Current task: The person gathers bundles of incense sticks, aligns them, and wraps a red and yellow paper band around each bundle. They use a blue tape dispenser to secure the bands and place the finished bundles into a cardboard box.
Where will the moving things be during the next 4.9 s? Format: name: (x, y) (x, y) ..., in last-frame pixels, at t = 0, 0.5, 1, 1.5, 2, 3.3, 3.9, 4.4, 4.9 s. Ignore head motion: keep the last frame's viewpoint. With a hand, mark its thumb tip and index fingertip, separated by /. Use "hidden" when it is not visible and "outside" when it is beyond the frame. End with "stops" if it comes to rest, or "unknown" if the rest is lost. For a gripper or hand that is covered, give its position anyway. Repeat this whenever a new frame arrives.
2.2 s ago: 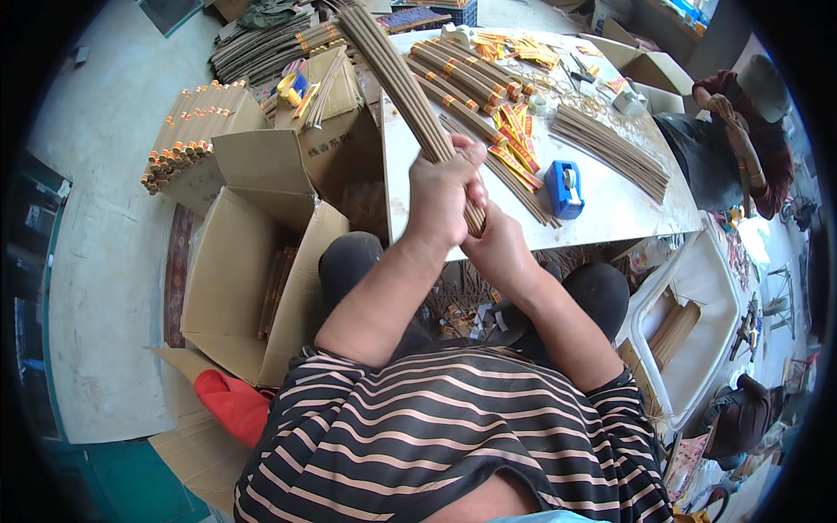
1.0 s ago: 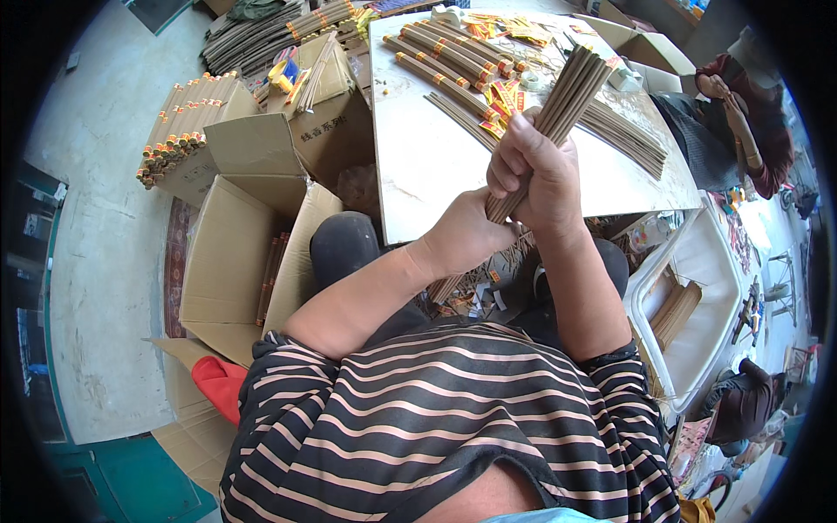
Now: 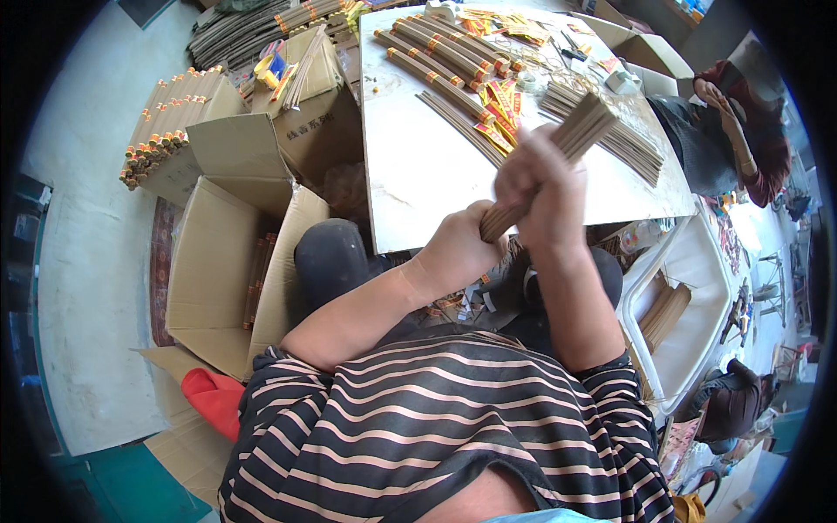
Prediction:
bundle of brown incense sticks: (513, 203) (426, 158) (407, 157) (406, 153) (412, 154) (400, 146) (455, 195) (456, 208) (454, 215)
red and yellow paper band: hidden hidden hidden hidden (501, 147) (449, 173) (448, 207) stops
left hand: (504, 241)/(499, 224) (453, 194)/(446, 192) (433, 176)/(427, 176) (433, 173)/(426, 174) (437, 173)/(432, 176) (430, 163)/(424, 163) (475, 227)/(472, 218) (477, 249)/(480, 238) (469, 252)/(479, 235)
right hand: (526, 129)/(538, 159) (513, 106)/(513, 105) (496, 142)/(503, 140) (502, 130)/(505, 132) (496, 127)/(505, 139) (459, 130)/(465, 123) (453, 206)/(462, 223) (452, 218)/(462, 231) (454, 213)/(470, 227)

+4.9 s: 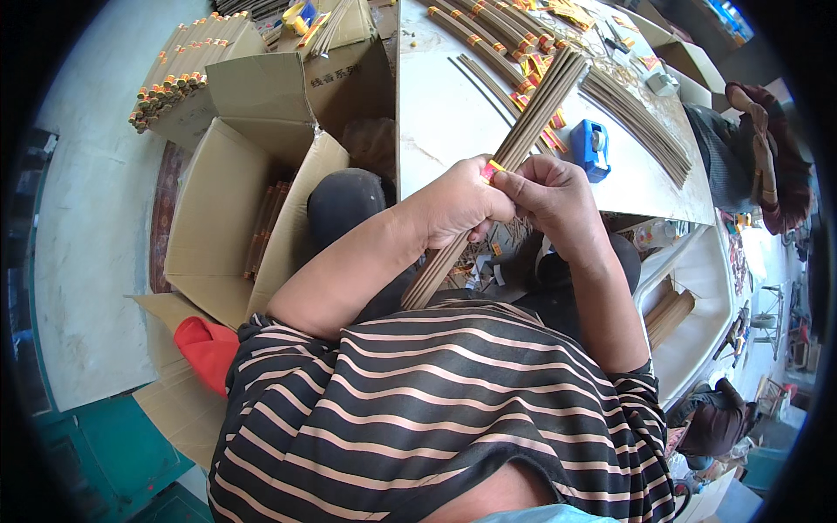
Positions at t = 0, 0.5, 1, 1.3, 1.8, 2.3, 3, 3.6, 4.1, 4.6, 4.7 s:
bundle of brown incense sticks: (494, 177) (506, 178) (517, 185) (532, 196) (497, 175) (496, 174) (500, 190) (513, 208) (521, 206) stops
red and yellow paper band: (492, 171) (507, 183) (534, 177) (547, 174) (571, 169) (515, 166) (497, 188) (505, 210) (513, 217) stops
left hand: (505, 217)/(516, 202) (524, 214)/(523, 196) (534, 225)/(527, 213) (539, 242)/(530, 226) (523, 210)/(507, 200) (517, 208)/(510, 196) (506, 218)/(505, 199) (511, 234)/(516, 228) (500, 199)/(516, 240) (502, 194)/(517, 237) (502, 191)/(517, 235)
right hand: (498, 173)/(511, 190) (520, 185)/(526, 198) (558, 160)/(546, 163) (545, 153)/(542, 165) (581, 148)/(560, 153) (524, 168)/(528, 183) (500, 183)/(515, 202) (507, 207)/(522, 225) (512, 214)/(522, 228) stops

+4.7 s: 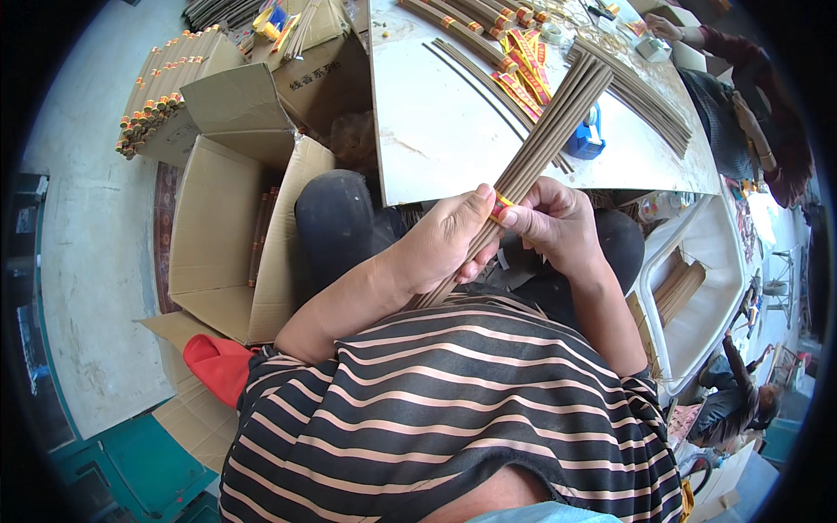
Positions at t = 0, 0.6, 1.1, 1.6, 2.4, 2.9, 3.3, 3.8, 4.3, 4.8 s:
bundle of brown incense sticks: (505, 197) (486, 145) (507, 151) (472, 141) (458, 123) (469, 163) (469, 166) (477, 176) (484, 175) (488, 175)
red and yellow paper band: (501, 208) (500, 116) (498, 164) (486, 141) (465, 107) (468, 170) (486, 178) (479, 177) (485, 179) (487, 179)
left hand: (481, 183)/(504, 226) (480, 97)/(509, 152) (476, 134)/(510, 183) (450, 112)/(485, 160) (444, 92)/(475, 113) (451, 148)/(467, 190) (452, 151)/(476, 192) (460, 162)/(484, 206) (467, 165)/(493, 207) (470, 167)/(498, 207)
right hand: (499, 210)/(513, 217) (502, 121)/(504, 118) (504, 167)/(511, 172) (522, 135)/(533, 119) (432, 270)/(428, 142) (471, 182)/(522, 43) (505, 154)/(555, 94) (482, 188)/(484, 196) (490, 187)/(488, 200) (494, 187)/(495, 204)

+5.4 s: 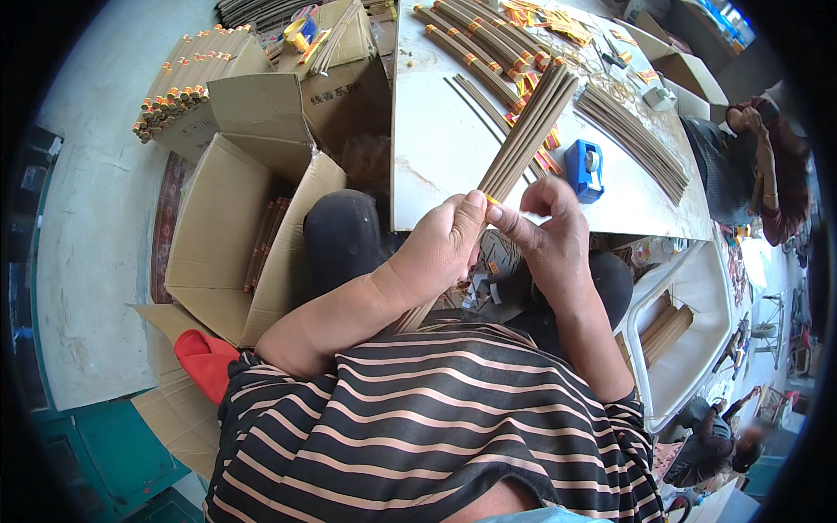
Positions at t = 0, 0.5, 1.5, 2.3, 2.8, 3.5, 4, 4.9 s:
bundle of brown incense sticks: (487, 203) (502, 198) (504, 217) (537, 235) (549, 236) (518, 220) (527, 230) (556, 229)
red and yellow paper band: (489, 201) (497, 199) (496, 227) (526, 256) (531, 258) (514, 234) (520, 245) (545, 245)
left hand: (481, 195)/(493, 223) (501, 208)/(486, 207) (490, 226)/(507, 238) (513, 255)/(523, 281) (520, 241)/(529, 281) (512, 237)/(510, 246) (520, 244)/(529, 267) (537, 229)/(543, 267)
right hand: (496, 209)/(525, 211) (501, 220)/(495, 204) (501, 247)/(503, 239) (536, 267)/(494, 247) (532, 277)/(507, 207) (516, 250)/(513, 241) (531, 253)/(509, 236) (545, 257)/(531, 221)

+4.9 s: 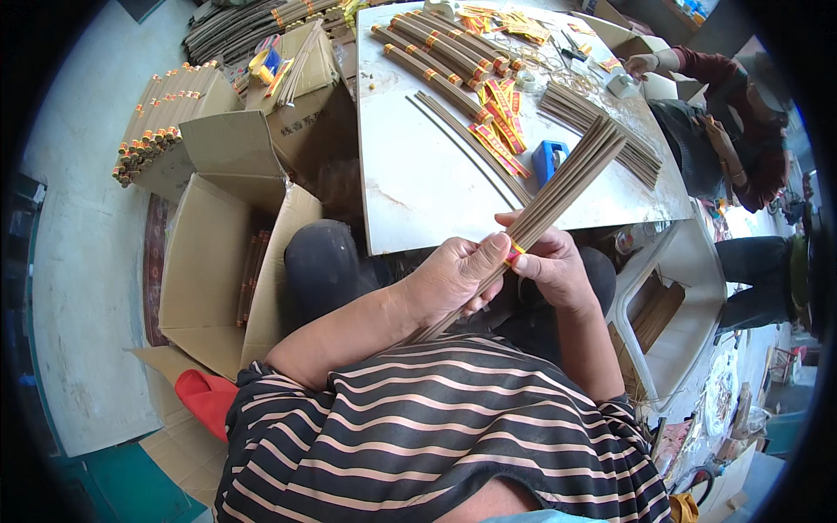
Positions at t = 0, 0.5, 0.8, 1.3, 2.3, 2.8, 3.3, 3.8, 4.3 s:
bundle of brown incense sticks: (523, 235) (525, 240) (526, 241) (519, 246) (500, 230) (499, 230) (502, 236) (512, 247) (517, 236)
red and yellow paper band: (514, 252) (504, 243) (502, 261) (500, 276) (492, 243) (494, 239) (494, 243) (497, 254) (494, 244)
left hand: (503, 239)/(516, 274) (513, 258)/(506, 238) (500, 265)/(504, 227) (488, 277)/(502, 231) (474, 249)/(476, 214) (481, 253)/(483, 217) (506, 259)/(505, 246) (501, 256)/(505, 261) (504, 258)/(499, 253)
right hand: (516, 264)/(498, 231) (517, 250)/(515, 232) (515, 251)/(515, 235) (510, 252)/(506, 248) (489, 246)/(493, 240) (494, 242)/(500, 225) (503, 253)/(505, 220) (565, 178)/(541, 184) (547, 176)/(548, 198)

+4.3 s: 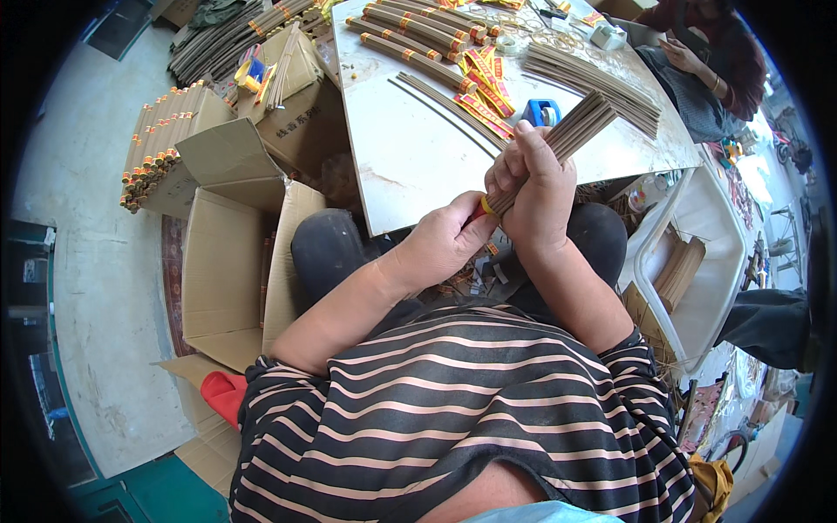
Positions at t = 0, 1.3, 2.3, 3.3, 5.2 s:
bundle of brown incense sticks: (505, 194) (500, 174) (406, 106) (490, 113) (510, 93)
red and yellow paper band: (485, 207) (481, 200) (409, 130) (490, 110) (512, 77)
left hand: (496, 218)/(493, 215) (489, 200)/(492, 207) (406, 125)/(432, 131) (492, 107)/(501, 117) (518, 72)/(522, 87)
right hand: (522, 126)/(528, 149) (558, 88)/(500, 74) (422, 207)/(438, 191) (565, 138)/(567, 146) (580, 145)/(578, 151)

